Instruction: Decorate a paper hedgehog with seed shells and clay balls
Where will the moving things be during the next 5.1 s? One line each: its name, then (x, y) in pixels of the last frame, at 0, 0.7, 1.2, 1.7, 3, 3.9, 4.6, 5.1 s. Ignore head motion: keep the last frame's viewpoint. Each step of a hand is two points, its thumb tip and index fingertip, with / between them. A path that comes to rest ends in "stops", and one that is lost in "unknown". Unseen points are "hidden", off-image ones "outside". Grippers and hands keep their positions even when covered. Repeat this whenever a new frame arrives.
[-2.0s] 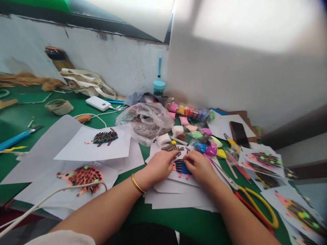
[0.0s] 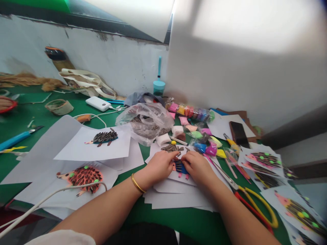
left hand: (171, 162)/(180, 153) (172, 161)/(181, 153) (172, 162)/(180, 153) (172, 162)/(180, 153) (172, 164)/(180, 159) stops

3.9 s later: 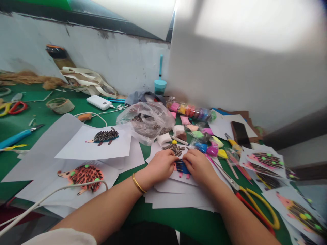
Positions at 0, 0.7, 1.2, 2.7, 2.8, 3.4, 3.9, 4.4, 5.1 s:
left hand: (173, 164)/(181, 161) (173, 164)/(181, 161) (173, 164)/(181, 161) (172, 163)/(179, 160) (171, 162)/(179, 160) (165, 156)/(173, 154) (166, 157)/(175, 154) (168, 159)/(176, 156) (168, 159)/(175, 158)
right hand: (184, 159)/(182, 161) (184, 159)/(183, 161) (184, 159)/(183, 161) (192, 158)/(180, 153) (193, 157)/(182, 152) (198, 151)/(193, 149) (193, 151)/(191, 152) (195, 156)/(188, 149) (191, 162)/(188, 164)

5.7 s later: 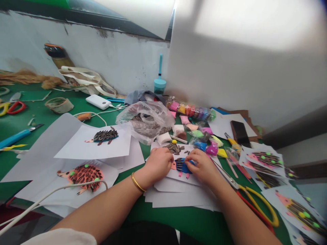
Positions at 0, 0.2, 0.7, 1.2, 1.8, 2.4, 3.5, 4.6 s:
dark sunflower seed shell: hidden hidden hidden hidden hidden (197, 153) (189, 164) (185, 165)
right hand: (187, 161)/(185, 163) (187, 161)/(185, 163) (185, 162)/(184, 163) (185, 161)/(183, 163) (185, 161)/(183, 163) (201, 149)/(197, 149) (193, 164)/(192, 166) (189, 165)/(188, 167)

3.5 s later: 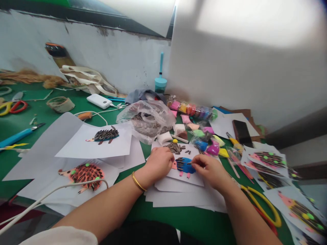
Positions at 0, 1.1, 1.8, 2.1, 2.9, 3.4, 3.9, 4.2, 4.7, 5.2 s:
dark sunflower seed shell: hidden hidden hidden hidden hidden hidden hidden hidden (194, 160) (187, 166)
right hand: (194, 164)/(192, 166) (190, 164)/(189, 167) (189, 164)/(188, 167) (189, 164)/(188, 167) (188, 164)/(186, 166) (187, 164)/(186, 167) (190, 151)/(187, 150) (183, 146)/(185, 149) (196, 160)/(195, 159) (192, 168)/(191, 170)

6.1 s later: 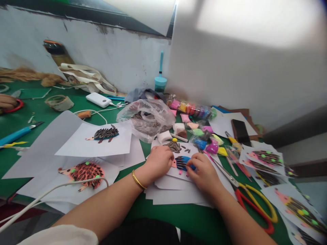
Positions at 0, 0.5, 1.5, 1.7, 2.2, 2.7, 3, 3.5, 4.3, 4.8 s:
dark sunflower seed shell: hidden hidden hidden hidden hidden (185, 154) (189, 155) (186, 165) (183, 166) hidden
right hand: (189, 165)/(187, 168) (189, 165)/(187, 168) (190, 166)/(191, 167) (189, 167)/(189, 168) (195, 161)/(194, 162) (190, 154)/(186, 153) (193, 156)/(190, 156) (190, 167)/(187, 169) (188, 166)/(184, 168) (190, 168)/(189, 168)

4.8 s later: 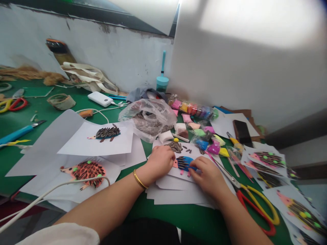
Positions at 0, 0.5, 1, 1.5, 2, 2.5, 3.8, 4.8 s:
right hand: (192, 168)/(190, 168) (190, 167)/(189, 170) (194, 166)/(191, 168) (195, 166)/(192, 168) (197, 158)/(193, 159) (189, 148)/(189, 150) (190, 168)/(185, 160) (197, 163)/(196, 163)

